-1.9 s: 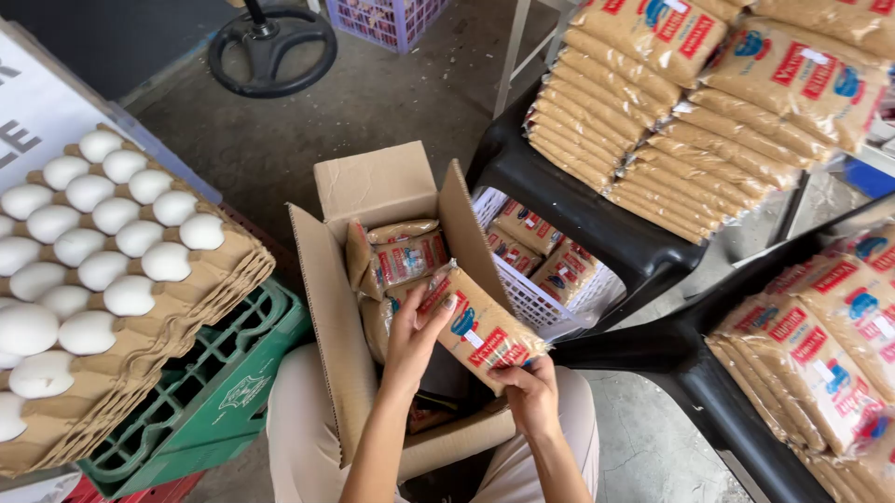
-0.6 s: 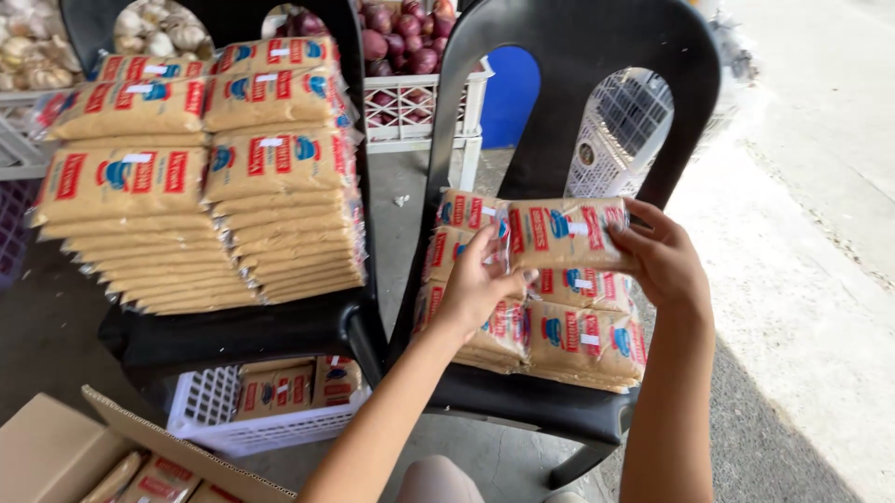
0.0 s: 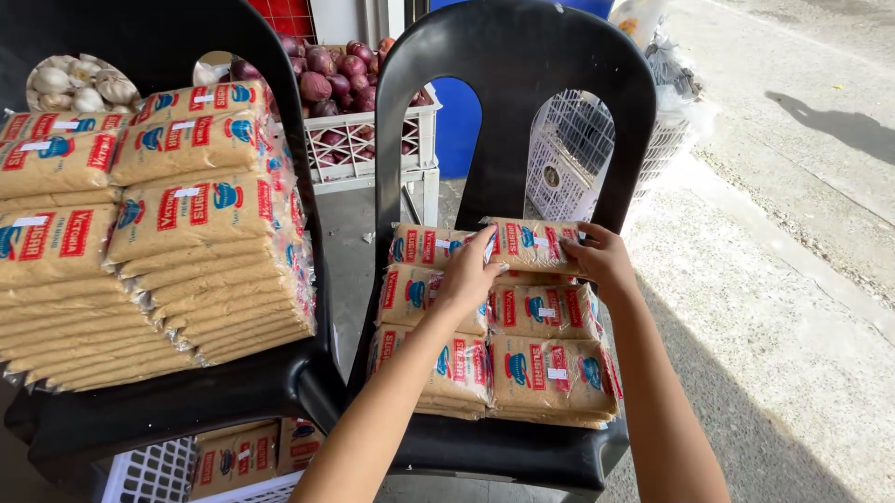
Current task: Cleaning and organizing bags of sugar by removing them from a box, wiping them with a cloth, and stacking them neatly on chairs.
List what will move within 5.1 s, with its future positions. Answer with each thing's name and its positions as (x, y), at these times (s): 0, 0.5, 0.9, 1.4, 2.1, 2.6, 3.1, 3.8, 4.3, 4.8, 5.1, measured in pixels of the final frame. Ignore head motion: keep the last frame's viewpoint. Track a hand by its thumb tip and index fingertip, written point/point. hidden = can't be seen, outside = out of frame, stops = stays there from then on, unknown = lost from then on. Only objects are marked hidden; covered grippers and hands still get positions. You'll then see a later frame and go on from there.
brown sugar bag with red and blue label: (533, 245) (533, 250) (532, 251) (535, 252) (532, 253) (534, 252) (530, 260) (456, 313) hidden hidden hidden
left hand: (500, 264)/(490, 224) (498, 273)/(487, 239) (496, 275)/(490, 246) (498, 276)/(493, 247) (494, 269)/(492, 253) (494, 271)/(493, 257) (497, 291)/(492, 269) outside/(250, 485) outside outside outside
right hand: (564, 242)/(577, 225) (574, 238)/(576, 230) (575, 264)/(573, 264) (580, 264)/(576, 268) (575, 248)/(575, 247) (577, 251)/(576, 247) (559, 259)/(568, 257) (279, 489)/(270, 463) outside outside outside

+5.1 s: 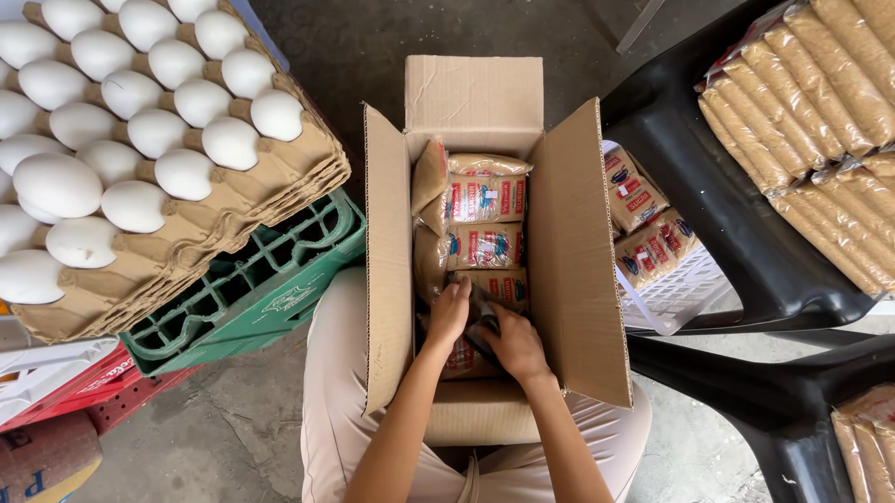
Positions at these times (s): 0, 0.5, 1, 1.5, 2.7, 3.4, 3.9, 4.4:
brown sugar bag with red and blue label: (491, 288) (491, 288) (491, 288) (491, 288) (486, 283) (510, 315) (490, 335) (481, 321)
gray cloth: (480, 321) (479, 321) (480, 301) (475, 294) (511, 278) (522, 285) (531, 281) (520, 260)
left hand: (468, 278)/(465, 300) (462, 303)/(464, 294) (471, 294)/(471, 300) (460, 279)/(469, 287) (464, 275)/(459, 278) (485, 319)/(492, 306) (460, 315)/(491, 294) (447, 270)/(493, 257)
right hand: (471, 333)/(488, 301) (505, 305)/(497, 283) (488, 307)/(488, 282) (474, 307)/(478, 275) (520, 308)/(529, 266) (536, 285)/(524, 274) (522, 295)/(548, 259) (493, 296)/(502, 239)

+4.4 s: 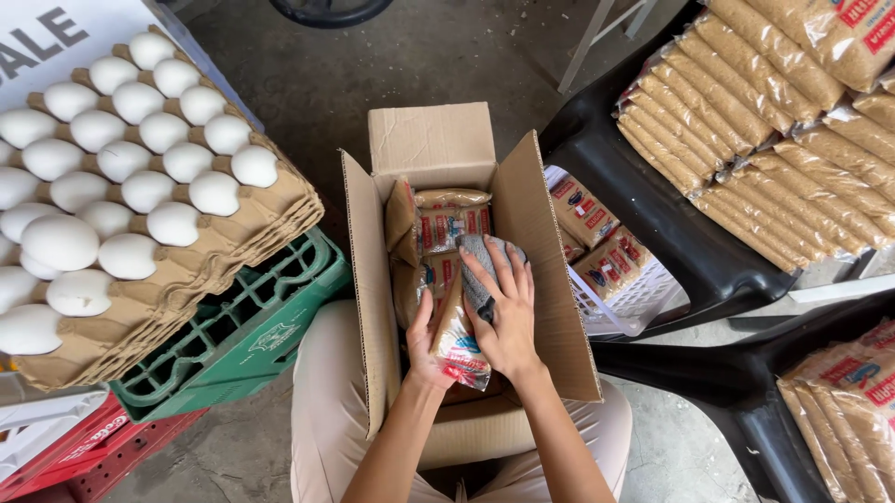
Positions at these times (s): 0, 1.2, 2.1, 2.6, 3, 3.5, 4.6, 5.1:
brown sugar bag with red and blue label: (459, 330) (466, 286) (484, 294) (469, 316) (469, 272) (439, 279) (505, 321) (634, 376)
gray cloth: (485, 270) (505, 345) (517, 314) (493, 260) (452, 307) (471, 343) stops
left hand: (424, 290)/(464, 274) (437, 288)/(455, 257) (494, 289)/(469, 241) (447, 280)/(481, 261) (429, 286)/(468, 271) (405, 268)/(450, 241) (464, 283)/(477, 276) (596, 338)/(597, 325)
right hand: (467, 305)/(466, 252) (513, 349)/(509, 322) (494, 326)/(522, 288) (492, 273)/(496, 233) (427, 344)/(411, 301) (456, 376)/(443, 344) (540, 350)/(526, 329) (653, 400)/(657, 378)

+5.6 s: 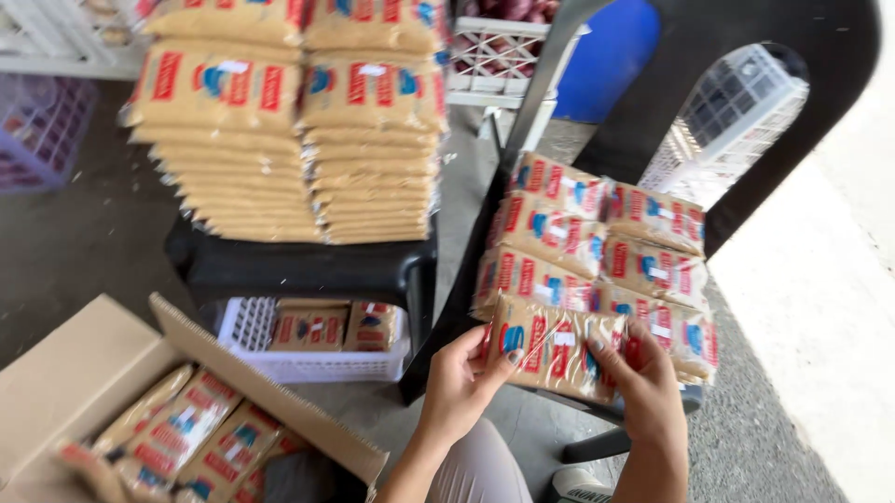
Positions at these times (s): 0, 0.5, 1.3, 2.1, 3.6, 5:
brown sugar bag with red and blue label: (558, 349) (693, 236) (675, 245) (674, 251) hidden hidden
gray cloth: (301, 476) (301, 476) (301, 476) (301, 476) (301, 476) (287, 492)
left hand: (517, 355)/(515, 343) (670, 253)/(635, 207) (653, 269)/(638, 218) (651, 271)/(634, 225) (186, 500)/(168, 489) outside
right hand: (597, 343)/(599, 325) (735, 226)/(730, 221) (703, 242)/(712, 243) (709, 247)/(704, 254) (237, 501)/(208, 495) outside/(273, 435)

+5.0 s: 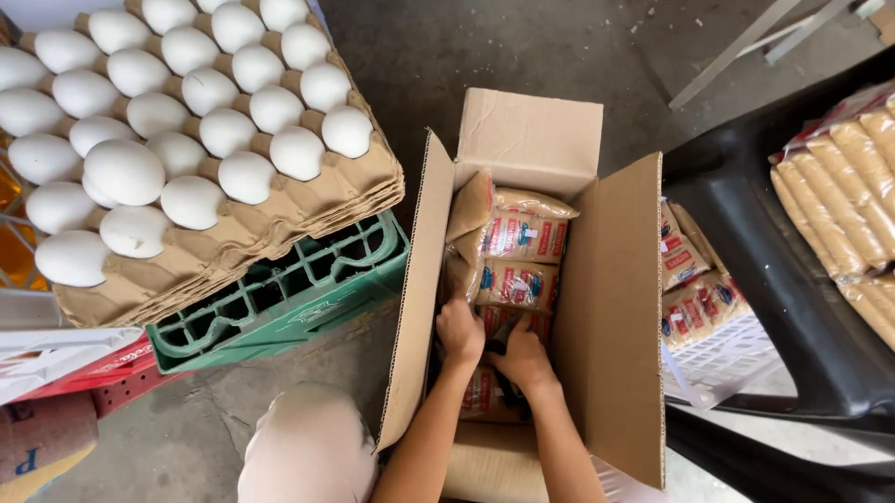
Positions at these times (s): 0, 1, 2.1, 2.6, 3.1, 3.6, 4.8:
brown sugar bag with red and blue label: (506, 326) (522, 307) (522, 363) (515, 319) (502, 324) (526, 336) (474, 364)
gray cloth: (503, 356) (567, 296) (546, 323) (520, 359) (545, 393) (547, 389) (502, 349)
left hand: (471, 316)/(464, 296) (477, 293)/(505, 289) (485, 319)/(539, 322) (470, 311)/(515, 308) (484, 312)/(507, 299) (507, 314)/(513, 297) (476, 328)/(511, 312)
right hand: (489, 355)/(533, 312) (587, 301)/(575, 277) (521, 352)/(534, 295) (495, 414)/(486, 353) (530, 421)/(534, 388) (539, 370)/(548, 353) (475, 408)/(471, 351)

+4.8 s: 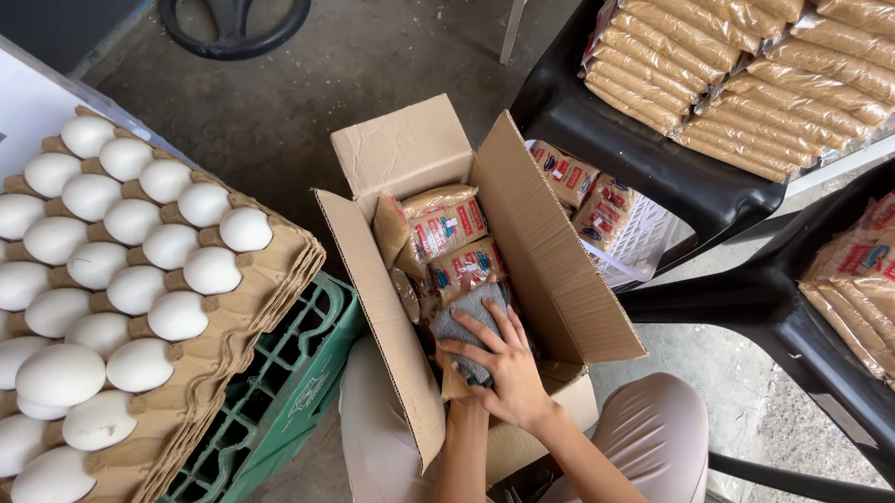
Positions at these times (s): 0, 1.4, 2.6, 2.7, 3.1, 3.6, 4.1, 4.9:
brown sugar bag with red and blue label: (459, 356) (476, 335) (699, 369) (726, 376) (813, 414) outside outside outside
gray cloth: (470, 330) (507, 361) (552, 375) (552, 375) (552, 375) (552, 375) hidden hidden
left hand: (443, 327)/(464, 297) (435, 315)/(433, 289) (707, 359)/(698, 341) (734, 364)/(719, 349) (848, 402)/(826, 388) outside outside outside
right hand: (476, 388)/(446, 347) (488, 393)/(495, 333) (751, 372)/(724, 359) (771, 381)/(744, 370) (859, 431)/(829, 413) outside outside outside

